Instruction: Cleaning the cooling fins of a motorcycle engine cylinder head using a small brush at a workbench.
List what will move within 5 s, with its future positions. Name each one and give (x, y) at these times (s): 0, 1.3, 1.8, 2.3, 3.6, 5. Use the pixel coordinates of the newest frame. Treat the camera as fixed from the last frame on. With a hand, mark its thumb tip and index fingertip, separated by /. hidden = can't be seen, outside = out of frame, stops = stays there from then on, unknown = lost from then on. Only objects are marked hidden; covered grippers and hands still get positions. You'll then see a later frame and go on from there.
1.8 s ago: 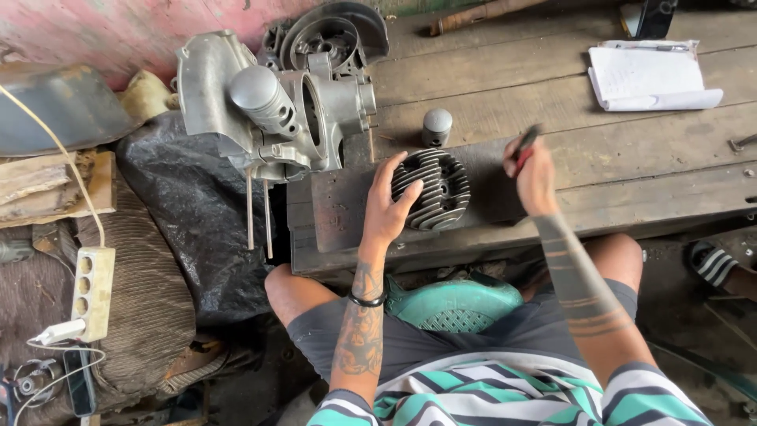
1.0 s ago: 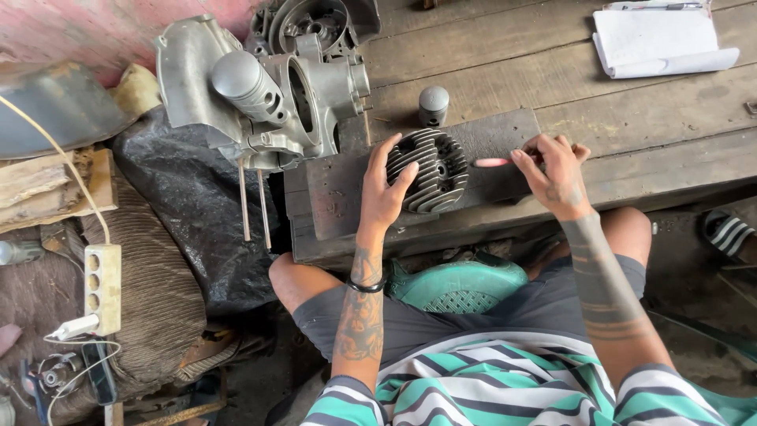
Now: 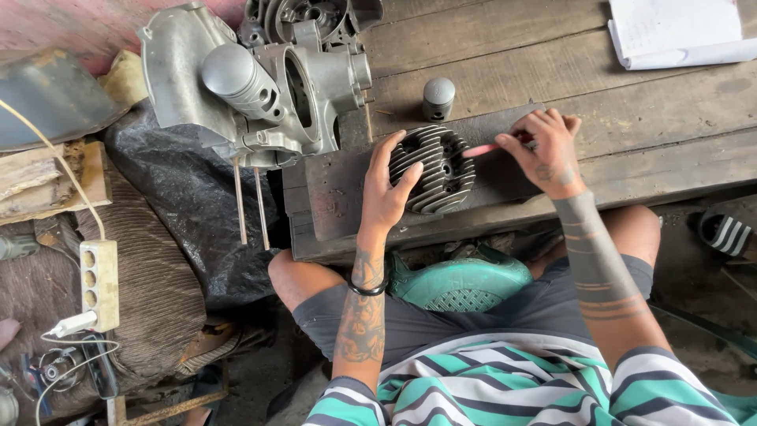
small red-handled brush: (509, 143) (502, 151) (651, 82) (618, 59) (586, 155) (484, 221)
left hand: (419, 162)/(404, 129) (420, 161)/(405, 129) (416, 183)/(399, 155) (601, 289)/(619, 239) (435, 196)/(441, 177) (441, 165)/(416, 145)
right hand: (494, 141)/(511, 138) (491, 149)/(508, 144) (654, 77)/(641, 100) (704, 21)/(674, 53) (621, 141)/(561, 171) (482, 246)/(490, 206)

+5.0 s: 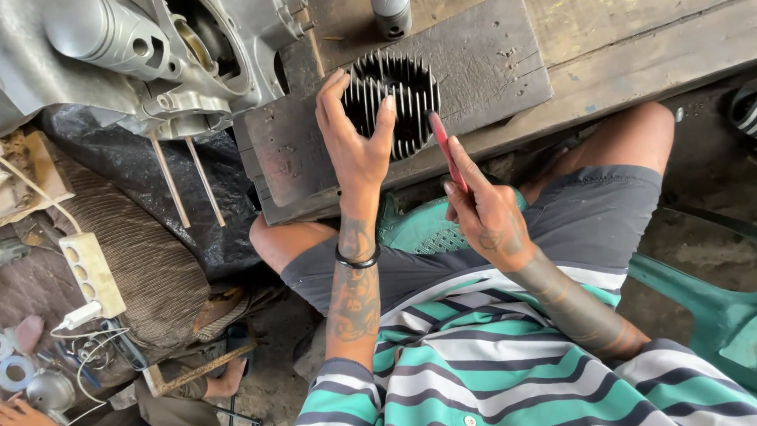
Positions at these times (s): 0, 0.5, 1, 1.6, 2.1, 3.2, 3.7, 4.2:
small red-handled brush: (450, 160) (448, 161) (447, 156) (446, 145) (450, 142) (441, 137) (446, 142) (447, 132)
right hand: (450, 189)/(454, 140) (447, 185)/(444, 129) (449, 181)/(441, 130) (447, 170)/(436, 110) (455, 176)/(443, 114) (439, 164)/(431, 98) (446, 171)/(434, 105) (449, 157)/(431, 90)

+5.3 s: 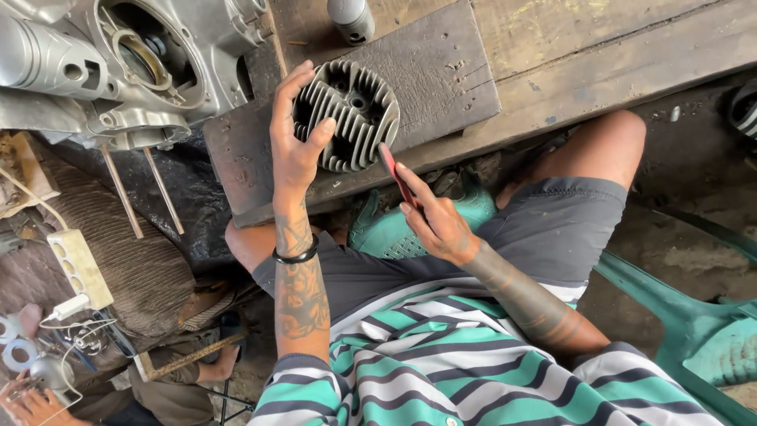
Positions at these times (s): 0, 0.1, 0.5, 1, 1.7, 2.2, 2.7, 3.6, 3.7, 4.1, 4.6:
finned cylinder head: (345, 116) (345, 118) (338, 127) (334, 129) (345, 126) (345, 124) (344, 126) (338, 146) (339, 145) (336, 150) (342, 143)
small red-handled brush: (402, 183) (411, 176) (441, 109) (397, 128) (392, 202) (383, 198) (379, 180) (401, 41) (404, 47) (405, 52) (414, 41)
left hand: (329, 118)/(316, 75) (330, 122)/(315, 77) (326, 136)/(308, 86) (306, 139)/(302, 88) (337, 135)/(300, 102) (331, 134)/(302, 105) (328, 136)/(301, 107) (301, 129)/(315, 109) (300, 127)/(313, 105) (326, 162)/(309, 113) (332, 160)/(304, 105)
right hand: (408, 207)/(402, 167) (417, 191)/(416, 150) (450, 129)/(445, 110) (403, 131)/(395, 131) (397, 214)/(385, 180) (392, 217)/(372, 172) (383, 195)/(361, 147) (393, 40)/(382, 43) (377, 46)/(381, 64) (380, 48)/(401, 66) (388, 37)/(407, 55)

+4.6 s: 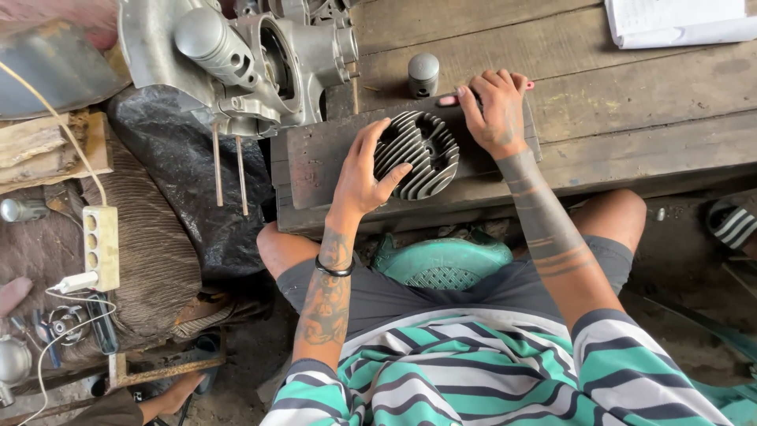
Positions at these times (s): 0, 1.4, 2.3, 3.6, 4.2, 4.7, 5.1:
finned cylinder head: (415, 155) (413, 148) (401, 137) stops
left hand: (406, 166)/(389, 121) (395, 159)/(384, 116) (385, 147)/(373, 108) stops
right hand: (462, 87)/(471, 105) (464, 97)/(479, 110) (445, 107)/(469, 114) (461, 96)/(474, 114) (464, 89)/(482, 108) (462, 89)/(480, 105) (457, 95)/(474, 109)

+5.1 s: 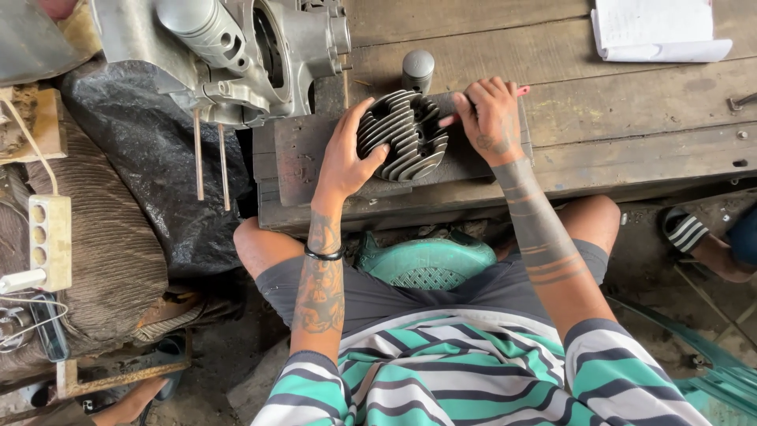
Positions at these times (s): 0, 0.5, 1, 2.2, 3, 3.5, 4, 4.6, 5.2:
left hand: (384, 145)/(372, 100) (388, 145)/(374, 101) (393, 108)/(399, 85) stops
right hand: (454, 94)/(470, 110) (454, 92)/(470, 108) (453, 98)/(467, 108) (435, 114)/(470, 109) (431, 120)/(465, 111) (433, 116)/(468, 110) stops

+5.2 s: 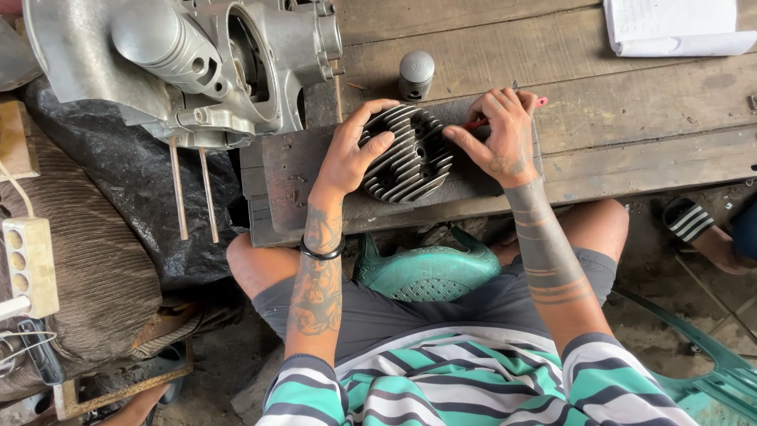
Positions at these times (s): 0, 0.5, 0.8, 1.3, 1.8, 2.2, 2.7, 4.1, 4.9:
right hand: (442, 132)/(472, 125) (443, 129)/(475, 120) (444, 124)/(476, 114) (451, 119)/(474, 109) (451, 120)/(472, 111) (446, 127)/(468, 116) (444, 125)/(468, 115) (445, 128)/(467, 117) (452, 118)/(469, 118)

